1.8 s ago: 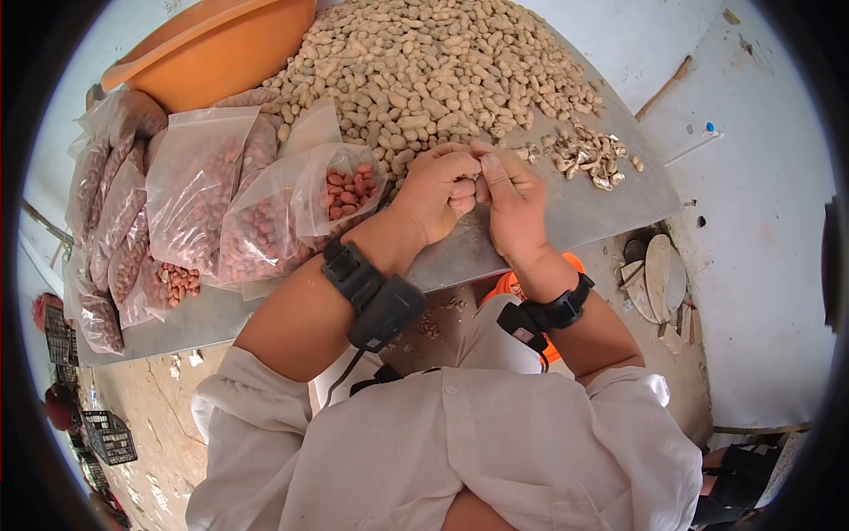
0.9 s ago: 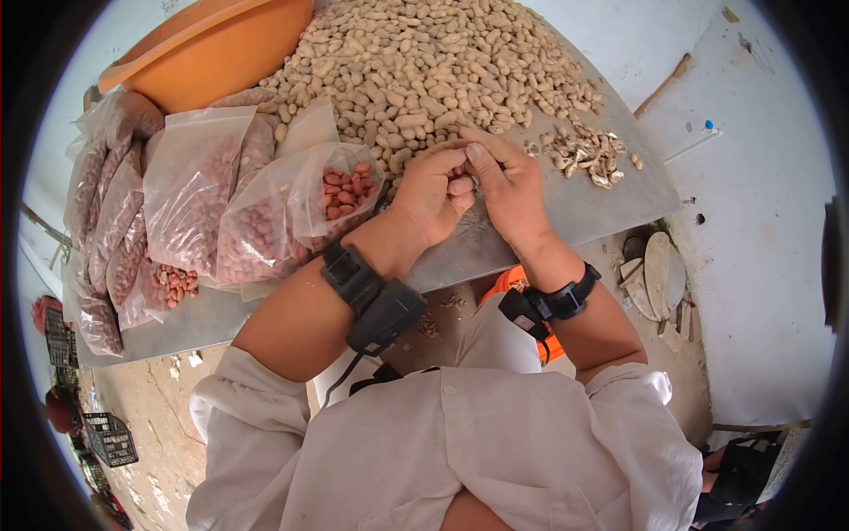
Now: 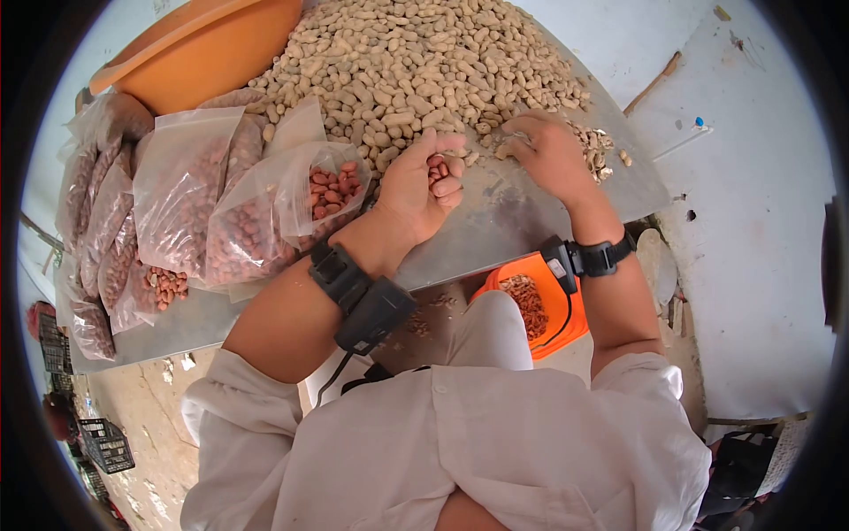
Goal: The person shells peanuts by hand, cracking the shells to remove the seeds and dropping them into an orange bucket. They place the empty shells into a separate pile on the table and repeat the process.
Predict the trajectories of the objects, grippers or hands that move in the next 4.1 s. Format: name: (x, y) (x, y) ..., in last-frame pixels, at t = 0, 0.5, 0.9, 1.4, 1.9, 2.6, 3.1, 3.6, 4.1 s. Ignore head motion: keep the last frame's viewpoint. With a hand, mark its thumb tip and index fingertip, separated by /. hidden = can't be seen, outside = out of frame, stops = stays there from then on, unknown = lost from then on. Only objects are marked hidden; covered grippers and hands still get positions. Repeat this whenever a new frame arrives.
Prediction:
left hand: (427, 129)/(461, 142) (432, 132)/(456, 139) (472, 150)/(475, 142) (475, 158)/(482, 156) (479, 161)/(485, 160) (463, 144)/(478, 141) (458, 147)/(472, 144) (451, 149)/(456, 154) (438, 131)/(454, 133)
right hand: (519, 142)/(511, 129) (496, 145)/(484, 135) (490, 137)/(472, 120) (476, 162)/(459, 139) (484, 152)/(467, 142) (486, 151)/(481, 135) (472, 162)/(468, 145) (478, 160)/(472, 142) (480, 172)/(476, 156)

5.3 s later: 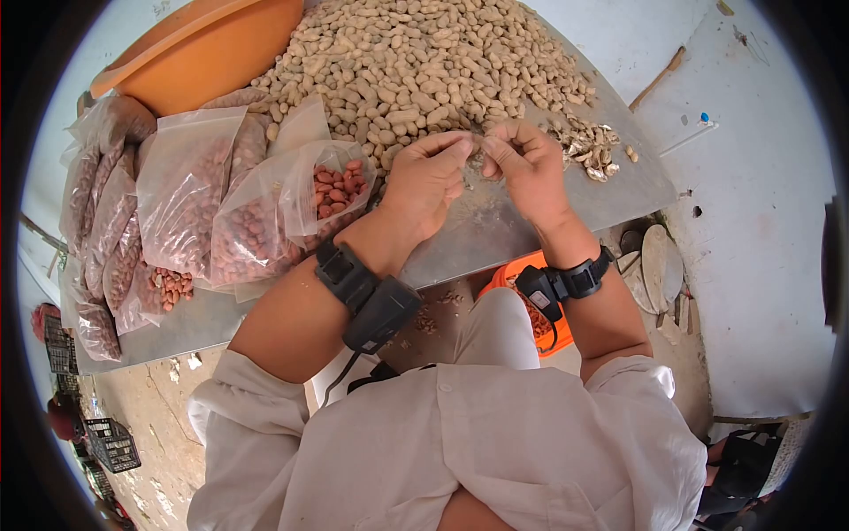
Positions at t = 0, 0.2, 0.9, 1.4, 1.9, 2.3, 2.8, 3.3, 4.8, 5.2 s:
tan peanut pod: hidden hidden hidden hidden hidden (471, 148) (477, 135) (472, 145) (482, 137) (486, 127)
left hand: (466, 143)/(473, 138) (461, 140)/(468, 135) (472, 141)/(476, 151) (451, 135)/(467, 145) (444, 136)/(460, 146) (439, 129)/(460, 134) (470, 144)/(475, 139) (475, 156)/(475, 154) (477, 159)/(480, 151) (477, 142)/(484, 133)
right hand: (488, 142)/(488, 147) (484, 144)/(484, 138) (477, 162)/(477, 154) (473, 151)/(472, 141) (475, 155)/(478, 140) (489, 160)/(476, 141) (485, 134)/(473, 130) (480, 137)/(469, 138) (492, 140)/(484, 138) (488, 136)/(483, 124)

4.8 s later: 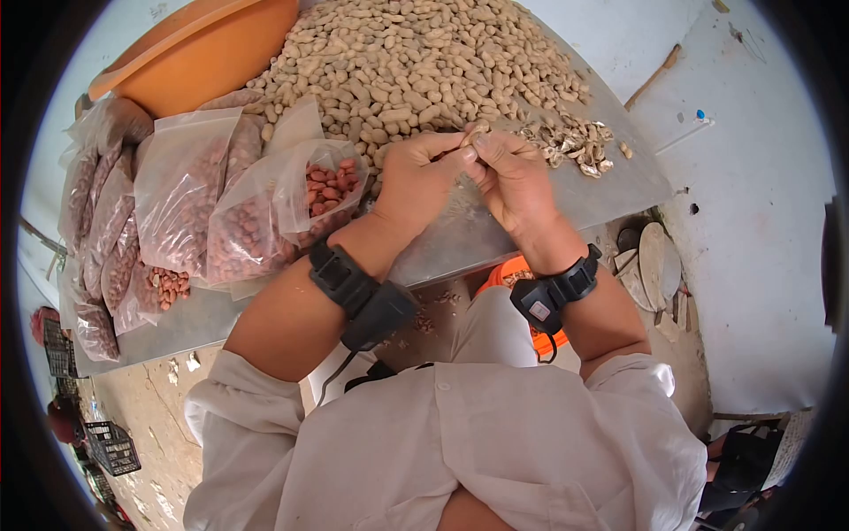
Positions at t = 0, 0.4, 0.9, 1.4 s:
left hand: (467, 155)/(471, 147) (466, 138)/(474, 130) (469, 138)/(474, 143) (460, 134)/(467, 142)
right hand: (482, 137)/(474, 135) (478, 133)/(474, 121) (465, 153)/(457, 130) (465, 152)/(463, 131)

